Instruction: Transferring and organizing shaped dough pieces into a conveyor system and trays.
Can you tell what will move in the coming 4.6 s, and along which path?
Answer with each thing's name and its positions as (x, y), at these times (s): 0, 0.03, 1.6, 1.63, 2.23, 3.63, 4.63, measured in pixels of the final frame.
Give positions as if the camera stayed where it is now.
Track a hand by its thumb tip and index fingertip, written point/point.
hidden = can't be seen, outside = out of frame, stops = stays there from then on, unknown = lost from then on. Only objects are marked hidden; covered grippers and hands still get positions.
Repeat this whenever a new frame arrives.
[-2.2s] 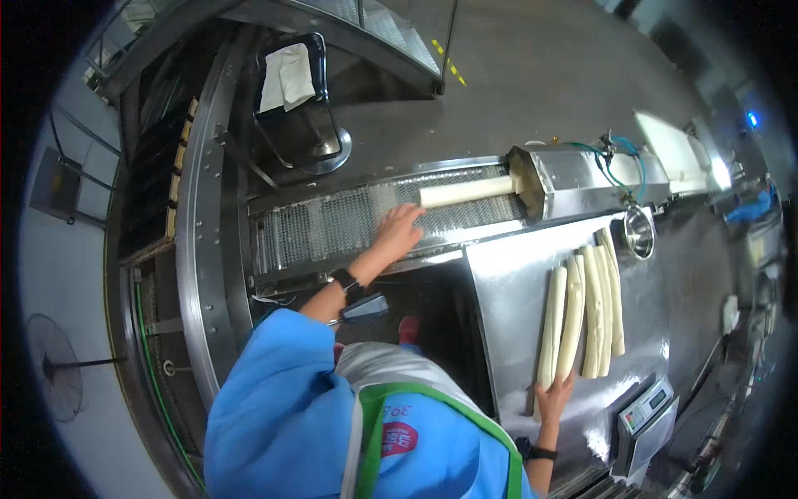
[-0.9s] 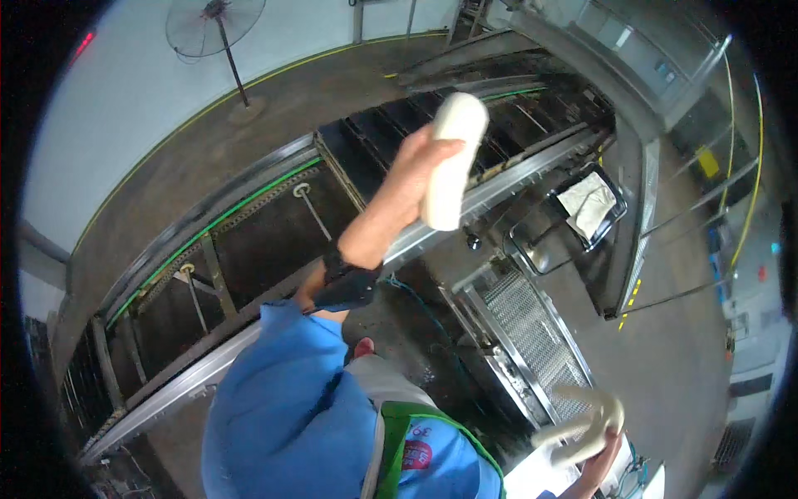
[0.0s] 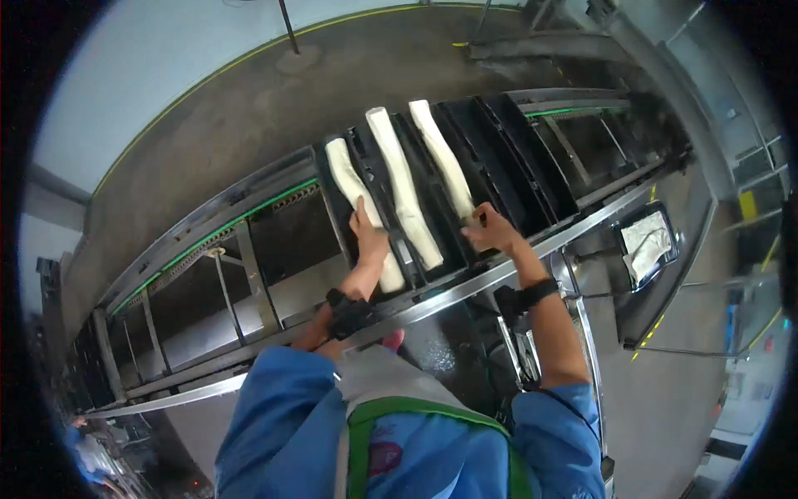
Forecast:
long dough log: (362, 212) (361, 213) (316, 246) stops
long dough log: (401, 187) (401, 187) (359, 201) (360, 202) (355, 208) (347, 227) (347, 227)
long dough log: (446, 168) (445, 169) (415, 207) stops
long dough log: hidden hidden (581, 399) (582, 399) (567, 201) (426, 181) (418, 198)
long dough log: hidden hidden hidden hidden hidden (682, 340) (445, 175)
left hand: (382, 233)/(362, 199) (378, 233)/(359, 199) (396, 265)/(389, 241) (398, 265)/(391, 242) (396, 281)/(385, 256) (462, 246)/(450, 251) (467, 243)/(464, 241)
right hand: (467, 231)/(478, 221) (461, 233)/(474, 222) (584, 430)/(594, 423) (586, 429)/(595, 423) (603, 200)/(585, 183) (711, 350)/(719, 333) (593, 308)/(597, 293)

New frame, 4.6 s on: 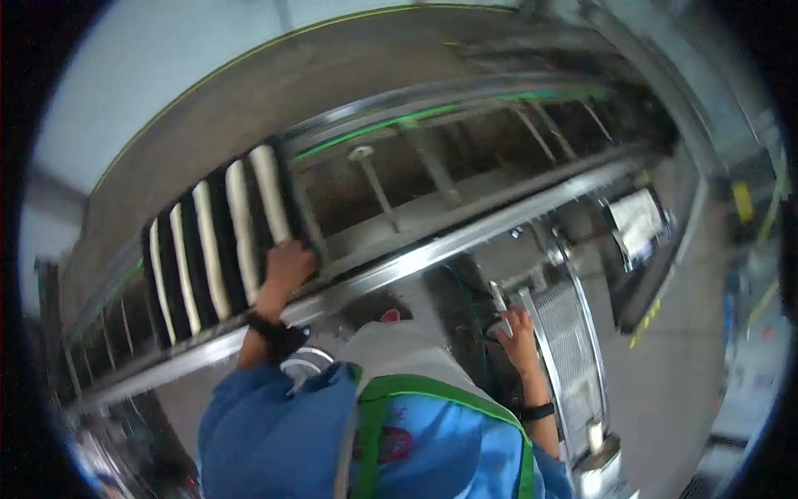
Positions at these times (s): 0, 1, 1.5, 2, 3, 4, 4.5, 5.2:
long dough log: (596, 437) (598, 475) outside outside outside outside outside outside
long dough log: hidden hidden hidden (588, 479) (588, 479) (588, 479) (587, 407) (587, 400)
left hand: (306, 265)/(305, 261) (512, 304)/(504, 297) (566, 397)/(565, 390) (555, 389)/(554, 382) (549, 410)/(549, 401) (552, 418)/(551, 412) (576, 368)/(595, 362) (582, 398)/(582, 390)
right hand: (500, 331)/(504, 311) (578, 423)/(587, 428) outside outside outside outside outside outside

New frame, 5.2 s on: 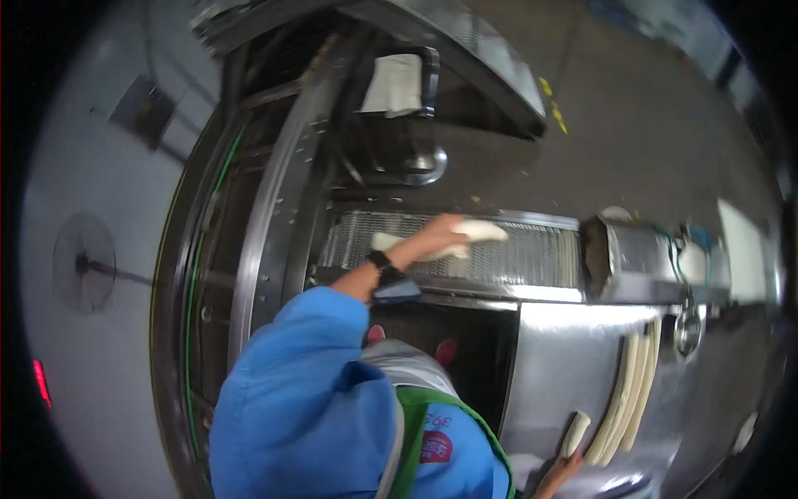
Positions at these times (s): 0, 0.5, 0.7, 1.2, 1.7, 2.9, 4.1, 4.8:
long dough log: (575, 435) (607, 375) (602, 373) (593, 392) (593, 391) (593, 391) (461, 361) (195, 341)
long dough log: (446, 240) (458, 223) (437, 219) (472, 247) (572, 382) (655, 476) stops
long dough log: (616, 402) (616, 402) (616, 402) (616, 402) (616, 402) (619, 392) (499, 361) (189, 318)
left hand: (468, 240)/(466, 234) (473, 206)/(475, 206) (437, 189)/(447, 189) (464, 240)/(497, 222) (538, 306)/(543, 284) (457, 277)/(463, 274) (473, 345)/(497, 320) (216, 335)/(213, 333)
right hand: (565, 458)/(574, 448) (605, 384)/(617, 367) (604, 379)/(621, 365) (558, 390)/(589, 373) (548, 423)/(568, 409) (587, 414)/(610, 404) (519, 341)/(536, 313) (219, 320)/(223, 304)

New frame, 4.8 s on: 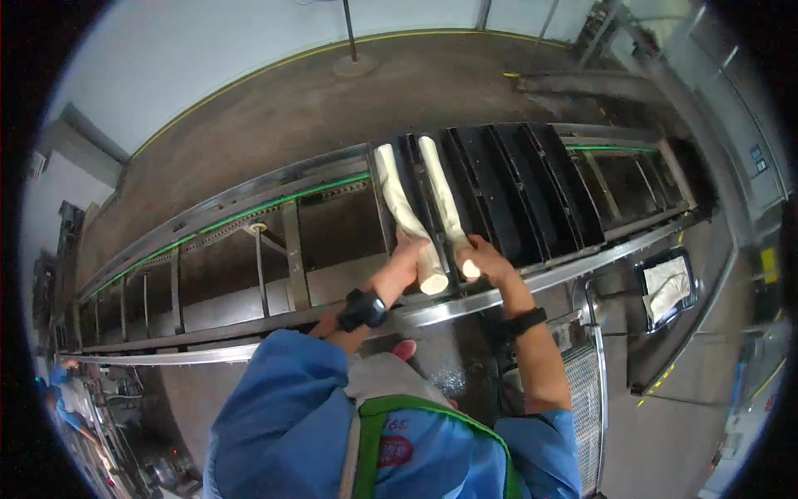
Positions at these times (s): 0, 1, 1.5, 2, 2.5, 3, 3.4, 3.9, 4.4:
long dough log: (407, 215) (372, 224) stops
long dough log: (446, 206) (413, 215) stops
long dough log: outside outside outside outside (661, 341) (460, 195) (454, 194) (462, 200) (486, 226)
long dough log: outside outside outside outside (677, 333) (502, 203) (501, 211) (497, 202) (511, 198)
left hand: (425, 240)/(415, 223) (531, 288)/(538, 266) (557, 433)/(570, 428) (552, 390)/(562, 385) (476, 260)/(483, 247) (480, 245)/(466, 220) (473, 230)/(458, 206) (462, 237)/(463, 219) (519, 226)/(519, 208)
right hand: (459, 250)/(467, 234) outside outside outside (658, 360)/(663, 331) (506, 248)/(508, 247) (504, 261)/(502, 258) (493, 266)/(491, 253) (572, 306)/(574, 294)

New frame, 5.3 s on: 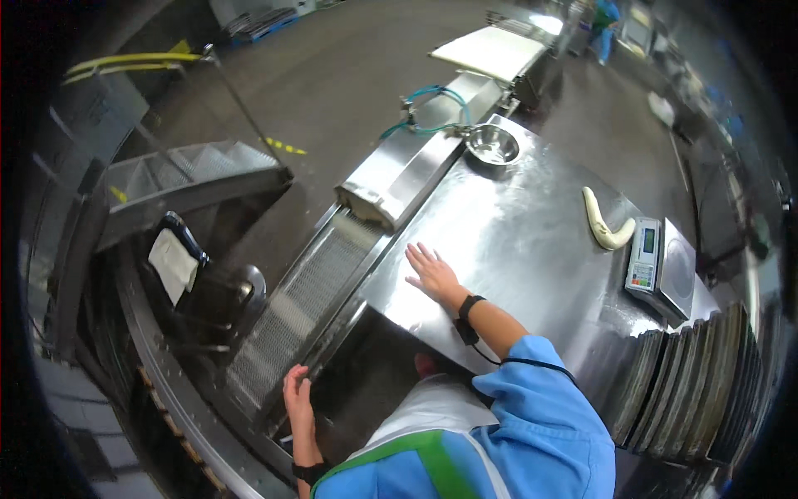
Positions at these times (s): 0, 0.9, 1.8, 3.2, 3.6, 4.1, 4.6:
left hand: (307, 383)/(305, 371) (342, 330)/(346, 320) (347, 333)/(350, 323) (326, 348)/(329, 339) (335, 332)/(339, 323) (336, 347)/(336, 338) (319, 372)/(319, 363)
right hand: (407, 279)/(410, 251) (432, 330)/(429, 303) (606, 363)/(622, 368) (444, 324)/(444, 299) (582, 349)/(596, 340) (528, 358)/(537, 334) (410, 299)/(401, 265)

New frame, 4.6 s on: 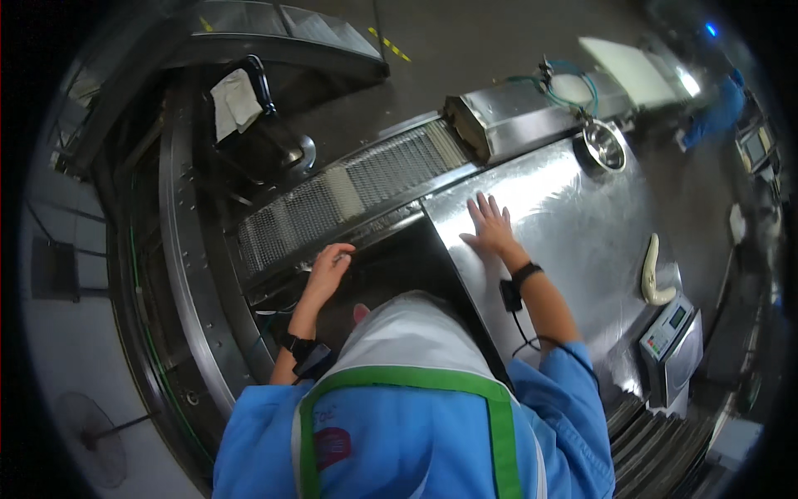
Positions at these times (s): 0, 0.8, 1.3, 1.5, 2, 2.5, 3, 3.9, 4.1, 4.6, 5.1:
left hand: (348, 259)/(352, 251) (366, 256)/(370, 248) (324, 259)/(329, 251) (315, 256)/(321, 249) (308, 249)/(312, 240) (312, 258)/(314, 251) (326, 257)/(330, 250) (361, 246)/(364, 240) (358, 252)/(360, 246) (363, 252)/(365, 246) (367, 251)/(371, 243)
right hand: (464, 235)/(473, 200) (451, 207)/(462, 188) (506, 172)/(480, 160) (493, 175)/(466, 164) (482, 232)/(502, 214) (525, 224)/(539, 211) (483, 207)/(497, 183) (508, 197)/(524, 176) (531, 177)/(546, 163) (597, 224)/(613, 226) (505, 255)/(521, 235)

